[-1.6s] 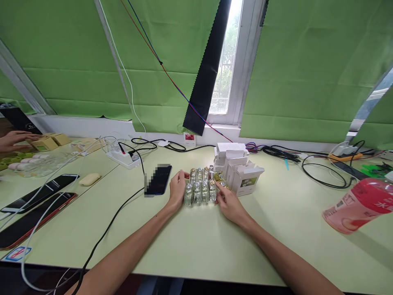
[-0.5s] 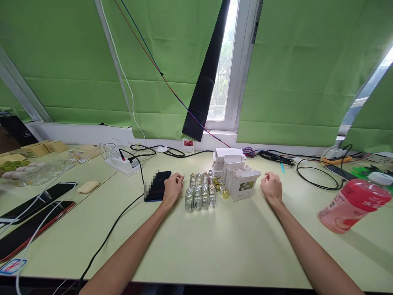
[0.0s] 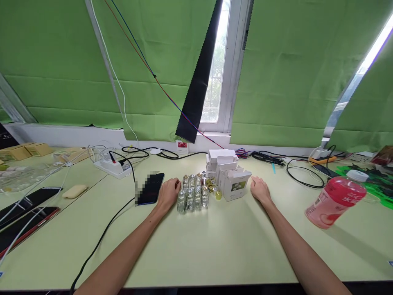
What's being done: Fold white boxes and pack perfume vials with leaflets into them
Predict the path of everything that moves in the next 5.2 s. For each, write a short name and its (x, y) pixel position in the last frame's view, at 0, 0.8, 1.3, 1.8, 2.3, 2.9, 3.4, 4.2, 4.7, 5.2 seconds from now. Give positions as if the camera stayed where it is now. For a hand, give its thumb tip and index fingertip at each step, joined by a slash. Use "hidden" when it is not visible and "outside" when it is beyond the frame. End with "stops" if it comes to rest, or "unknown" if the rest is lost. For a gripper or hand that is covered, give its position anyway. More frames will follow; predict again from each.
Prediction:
left hand: (180, 182)/(180, 187) (181, 184)/(184, 184) (182, 184)/(185, 185) (182, 184)/(185, 184) (182, 181)/(184, 183) (187, 179)/(190, 187) (186, 180)/(191, 188) (200, 193)/(200, 189) stops
right hand: (253, 182)/(251, 177) (253, 182)/(250, 178) (253, 182)/(251, 179) (253, 182)/(251, 178) (254, 179)/(250, 176) (220, 194)/(216, 193) (219, 194)/(213, 185) (217, 189)/(213, 188) (218, 197)/(213, 190) (217, 191)/(211, 183)

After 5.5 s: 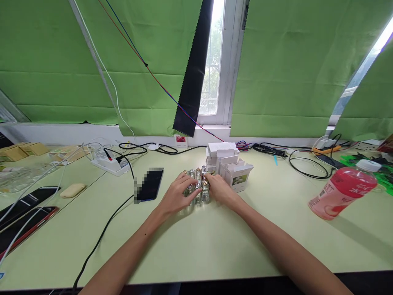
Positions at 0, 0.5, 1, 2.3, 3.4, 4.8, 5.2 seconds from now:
left hand: (199, 189)/(199, 186) (199, 189)/(199, 187) (199, 188)/(198, 186) (200, 189)/(199, 186) (203, 191)/(202, 181) (204, 191)/(206, 179) (204, 190)/(205, 181)
right hand: (212, 187)/(204, 183) (210, 187)/(201, 184) (208, 186)/(201, 185) (217, 191)/(209, 189) (205, 179)/(200, 177) stops

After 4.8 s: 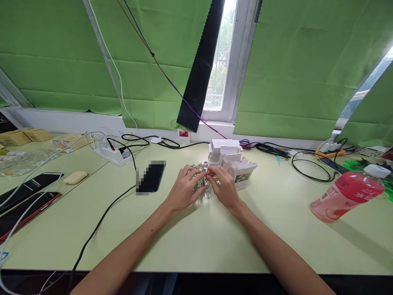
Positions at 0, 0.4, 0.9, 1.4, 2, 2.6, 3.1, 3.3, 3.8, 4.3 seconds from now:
right hand: (210, 175)/(204, 170) (209, 176)/(204, 170) (206, 177)/(205, 176) (206, 178)/(203, 176) (205, 177)/(205, 178) (205, 178)/(203, 174) (204, 177)/(204, 177) (204, 178)/(205, 178) (205, 177)/(206, 179) (204, 178)/(203, 177)

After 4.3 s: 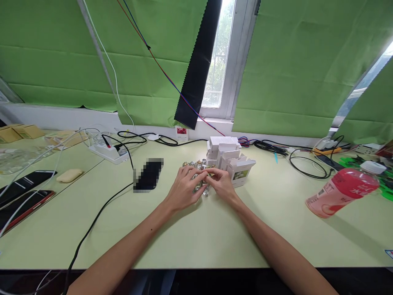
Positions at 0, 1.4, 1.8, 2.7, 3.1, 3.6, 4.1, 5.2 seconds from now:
left hand: (205, 183)/(209, 175) (205, 183)/(213, 171) (205, 184)/(211, 175) (205, 183)/(213, 172) (206, 184)/(212, 173) (206, 186)/(211, 173) (203, 174)/(206, 171) (209, 174)/(210, 177)

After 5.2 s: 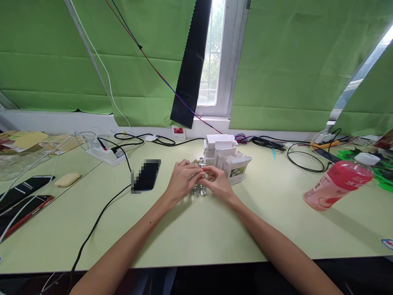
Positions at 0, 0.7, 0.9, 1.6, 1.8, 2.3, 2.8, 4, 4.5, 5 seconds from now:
left hand: (203, 172)/(205, 175) (203, 173)/(206, 175) (203, 174)/(207, 175) (200, 174)/(207, 175) (200, 174)/(207, 173) (200, 174)/(207, 172) (202, 180)/(206, 180) (197, 178)/(196, 178) (199, 179)/(200, 174) (199, 180)/(200, 176)
right hand: (198, 180)/(198, 172) (198, 180)/(199, 172) (198, 180)/(199, 172) (197, 180)/(199, 171) (197, 180)/(199, 171) (198, 180)/(198, 171) (201, 178)/(198, 171) (202, 174)/(203, 174) (200, 171)/(196, 169) (198, 174)/(196, 173)

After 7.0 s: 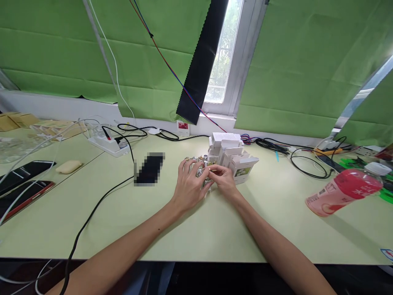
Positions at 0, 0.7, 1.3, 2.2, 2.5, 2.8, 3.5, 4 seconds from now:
left hand: (210, 179)/(210, 170) (210, 179)/(212, 169) (210, 178)/(213, 169) (211, 180)/(209, 166) (211, 180)/(210, 166) (211, 180)/(209, 166) (210, 178)/(205, 178) (214, 193)/(214, 189)
right hand: (205, 171)/(205, 171) (205, 171)/(210, 173) (205, 169)/(208, 170) (208, 172)/(207, 170) (208, 172)/(207, 170) (207, 172)/(207, 170) (218, 172)/(215, 170) (224, 178)/(219, 171)

